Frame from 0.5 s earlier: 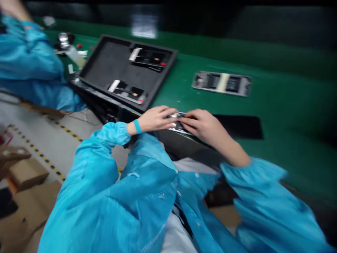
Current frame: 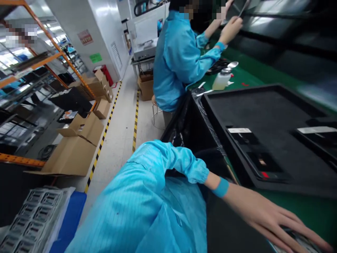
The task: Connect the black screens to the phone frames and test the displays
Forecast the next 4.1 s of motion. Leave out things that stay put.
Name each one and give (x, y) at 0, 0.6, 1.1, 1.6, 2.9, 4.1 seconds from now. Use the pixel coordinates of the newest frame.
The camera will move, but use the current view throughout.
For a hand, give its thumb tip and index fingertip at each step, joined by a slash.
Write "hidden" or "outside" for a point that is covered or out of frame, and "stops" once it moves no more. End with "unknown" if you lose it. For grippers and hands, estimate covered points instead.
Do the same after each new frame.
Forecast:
open phone frame with taped battery: (300, 242) outside outside outside outside outside
left hand: (285, 250)/outside (276, 252)/outside outside outside outside outside

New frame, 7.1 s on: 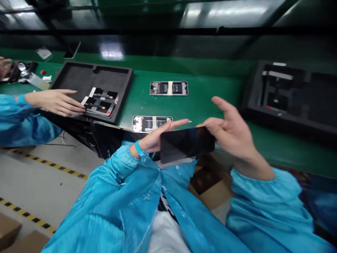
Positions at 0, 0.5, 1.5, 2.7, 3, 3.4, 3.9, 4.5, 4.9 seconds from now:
black phone screen: (187, 144) (171, 149) (178, 123) (184, 122) (184, 122) (184, 122) (184, 122) (184, 122) (176, 123)
open phone frame with taped battery: (152, 124) (152, 124) (152, 124) (147, 125) (148, 125) (149, 125) (148, 124) (146, 126) (154, 124)
right hand: (210, 122)/(216, 96) (194, 129)/(198, 125) unknown

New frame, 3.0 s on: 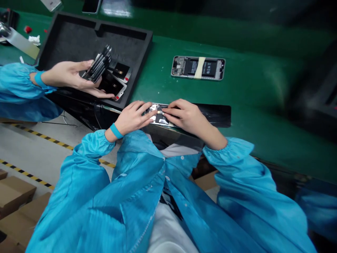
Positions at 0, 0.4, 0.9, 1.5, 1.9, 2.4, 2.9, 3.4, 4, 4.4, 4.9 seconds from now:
black phone screen: (211, 115) (211, 115) (211, 115) (211, 115) (199, 116) (202, 115) (209, 115) (209, 115) (209, 115) (203, 118) (196, 119)
open phone frame with taped battery: (164, 115) (165, 116) (164, 115) (161, 117) (172, 115) (175, 116) (176, 116) (179, 116) (176, 115) (172, 115) (173, 114)
left hand: (151, 121)/(157, 112) (150, 119)/(156, 110) (153, 118)/(157, 110) (152, 121)/(153, 105) (162, 126)/(170, 102) (159, 124)/(167, 101) (160, 124)/(167, 103) (161, 124)/(170, 103) (156, 125)/(159, 107) (151, 125)/(158, 112) (154, 126)/(161, 104)
right hand: (165, 115)/(161, 112) (164, 117)/(160, 113) (163, 116)/(157, 112) (159, 117)/(157, 112) (185, 116)/(182, 96) (200, 133)/(208, 109) (222, 132)/(239, 113) (218, 134)/(257, 102) (218, 133)/(244, 104) (202, 129)/(207, 104) (194, 132)/(200, 107)

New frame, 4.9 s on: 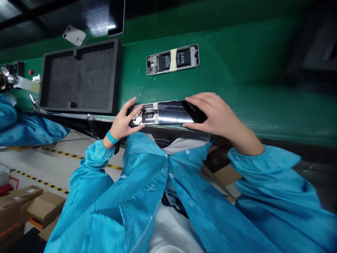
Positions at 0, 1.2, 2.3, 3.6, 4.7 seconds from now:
right hand: (182, 125)/(181, 100) (181, 126)/(183, 97) (181, 127)/(182, 98) (235, 113)/(236, 98) (242, 111)/(233, 97)

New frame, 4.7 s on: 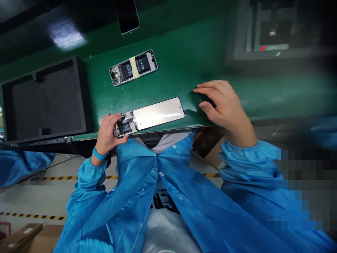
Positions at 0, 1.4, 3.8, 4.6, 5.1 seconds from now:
black phone screen: (158, 114) (106, 122) (70, 124) stops
black phone screen: hidden hidden (176, 149) (161, 113) (163, 114)
open phone frame with taped battery: (131, 124) (117, 136) stops
left hand: (128, 134)/(123, 117) (77, 123)/(79, 110) (171, 129)/(187, 123) (122, 116)/(124, 114) (120, 118)/(122, 117)
right hand: (200, 106)/(193, 93) (116, 128)/(112, 126) (168, 151)/(171, 153) (171, 104)/(176, 103) (130, 125)/(126, 119)

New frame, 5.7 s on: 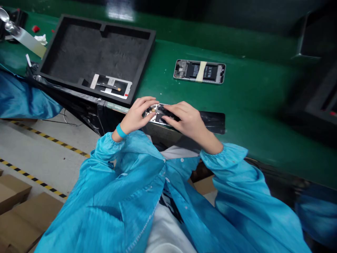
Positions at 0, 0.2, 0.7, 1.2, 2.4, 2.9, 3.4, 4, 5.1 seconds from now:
open phone frame with taped battery: (163, 115) (163, 115) (164, 115) (166, 116) (166, 115) (165, 115) (164, 115) (165, 115) (172, 115)
left hand: (156, 113)/(158, 104) (156, 116)/(159, 104) (154, 113)/(153, 112) (153, 112)/(155, 106) (152, 118)/(156, 109) (151, 119)/(157, 113) (152, 120)/(157, 113) (152, 120)/(157, 114) (162, 126)/(165, 103)
right hand: (163, 117)/(161, 109) (163, 117)/(161, 109) (158, 117)/(159, 111) (166, 113)/(162, 108) (164, 117)/(158, 113) (164, 117)/(160, 114) (165, 117)/(160, 115) (165, 117)/(160, 115) (207, 133)/(210, 108)

